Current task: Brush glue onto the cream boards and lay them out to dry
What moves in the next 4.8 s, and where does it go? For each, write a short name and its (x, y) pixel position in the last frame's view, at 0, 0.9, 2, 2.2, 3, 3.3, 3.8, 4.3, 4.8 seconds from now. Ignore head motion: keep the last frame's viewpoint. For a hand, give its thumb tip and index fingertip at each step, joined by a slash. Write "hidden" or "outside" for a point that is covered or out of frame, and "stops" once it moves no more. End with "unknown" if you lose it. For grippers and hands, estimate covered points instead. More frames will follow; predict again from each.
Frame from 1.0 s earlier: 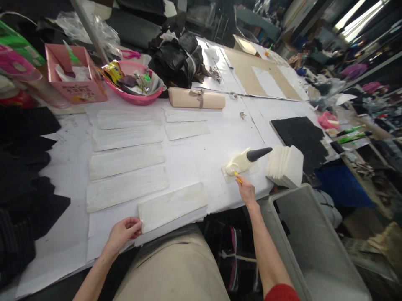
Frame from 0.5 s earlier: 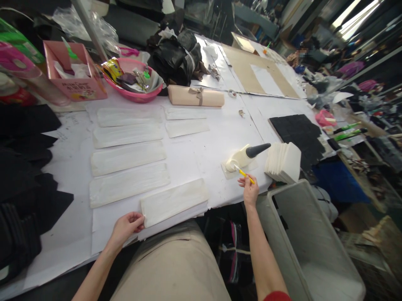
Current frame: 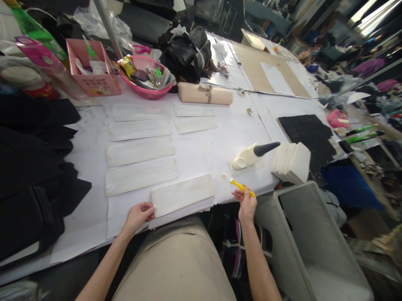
yellow glue brush: (239, 186) (191, 193) (221, 196) (224, 197) (209, 197) (218, 191) (207, 189) (181, 222) (222, 206)
right hand: (247, 187)/(243, 186) (199, 193)/(195, 191) (225, 199)/(222, 196) (226, 202)/(223, 198) (213, 203)/(210, 198) (218, 195)/(217, 192) (210, 192)/(209, 189) (184, 226)/(181, 220) (227, 211)/(224, 205)

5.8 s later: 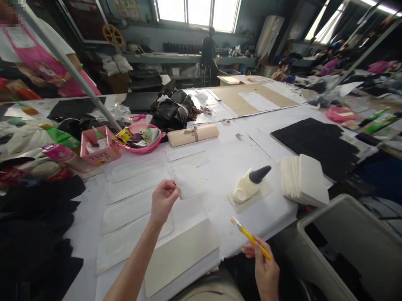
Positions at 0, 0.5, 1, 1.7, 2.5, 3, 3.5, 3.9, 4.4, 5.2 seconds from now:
yellow glue brush: (251, 238) (245, 227) (243, 224) (252, 204) (250, 210) (258, 216) (178, 279) (156, 292) (222, 258) (206, 253)
left hand: (180, 189)/(175, 191) (177, 191)/(175, 192) (173, 190)/(173, 191) (160, 241)/(156, 244) (148, 276)/(143, 285) (147, 275)/(145, 283) (145, 278)/(143, 283) stops
right hand: (256, 244)/(253, 237) (250, 232)/(247, 228) (249, 228)/(246, 225) (252, 206)/(249, 203) (251, 214)/(248, 210) (266, 218)/(264, 218) (185, 278)/(183, 273) (164, 289)/(165, 284) (224, 262)/(226, 254) (209, 259)/(211, 252)

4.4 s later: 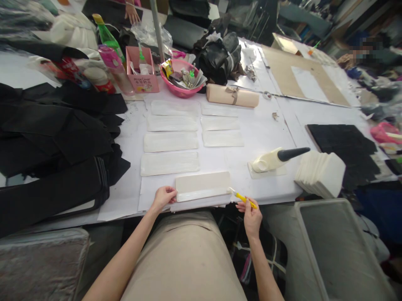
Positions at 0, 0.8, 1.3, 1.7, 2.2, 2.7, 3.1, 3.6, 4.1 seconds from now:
yellow glue brush: (243, 198) (232, 192) (191, 185) (204, 185) (226, 184) (218, 183) (221, 186) (186, 196) (223, 190)
right hand: (247, 200)/(245, 198) (236, 195)/(234, 193) (198, 186)/(195, 184) (208, 187)/(205, 185) (232, 185)/(230, 183) (226, 186)/(223, 184) (226, 191)/(223, 187) (188, 204)/(182, 201) (229, 194)/(226, 191)

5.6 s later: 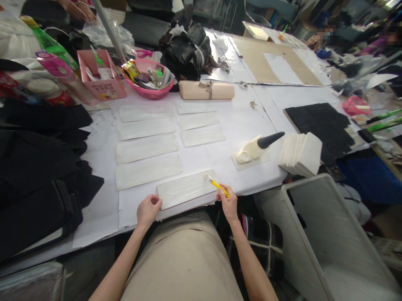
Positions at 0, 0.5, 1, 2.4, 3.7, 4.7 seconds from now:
yellow glue brush: (218, 186) (228, 196) (195, 197) (243, 195) (260, 169) (252, 163)
cream board: (187, 188) (187, 189) (187, 189) (202, 169) (208, 154) (208, 153)
left hand: (160, 200)/(159, 202) (159, 200)/(158, 203) (158, 202)/(157, 204) (191, 172)/(184, 174) (186, 159)/(186, 160) (159, 198)/(154, 202)
right hand: (224, 189)/(223, 186) (231, 201)/(229, 197) (197, 202)/(195, 197) (247, 200)/(246, 196) (261, 172)/(259, 169) (253, 166)/(248, 162)

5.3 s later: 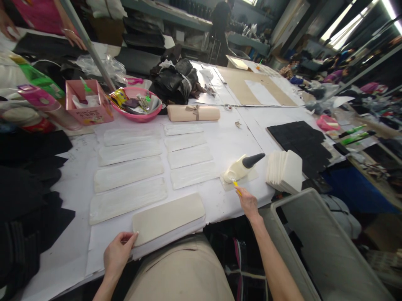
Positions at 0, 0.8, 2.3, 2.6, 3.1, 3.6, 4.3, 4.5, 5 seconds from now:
yellow glue brush: (237, 188) (174, 219) (181, 220) (170, 223) (187, 215) (162, 219) (155, 237) (157, 232) (166, 238)
cream board: (168, 218) (171, 215) stops
right hand: (237, 191)/(234, 187) (182, 220)/(181, 216) (185, 225)/(186, 220) (175, 228)/(176, 221) (187, 220)/(189, 214) (167, 222)/(168, 217) (158, 241)/(157, 235) (164, 233)/(164, 229) (172, 241)/(171, 234)

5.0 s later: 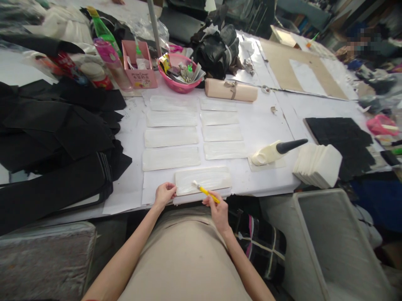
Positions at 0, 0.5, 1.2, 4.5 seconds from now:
yellow glue brush: (206, 192) (243, 193) (216, 189) hidden
cream board: (203, 181) (203, 181) (204, 180) (259, 109)
left hand: (177, 187)/(176, 188) (177, 187)/(176, 188) (179, 187)/(176, 188) (245, 109)/(244, 108)
right hand: (212, 196)/(210, 192) (242, 197)/(241, 193) (224, 193)/(221, 189) unknown

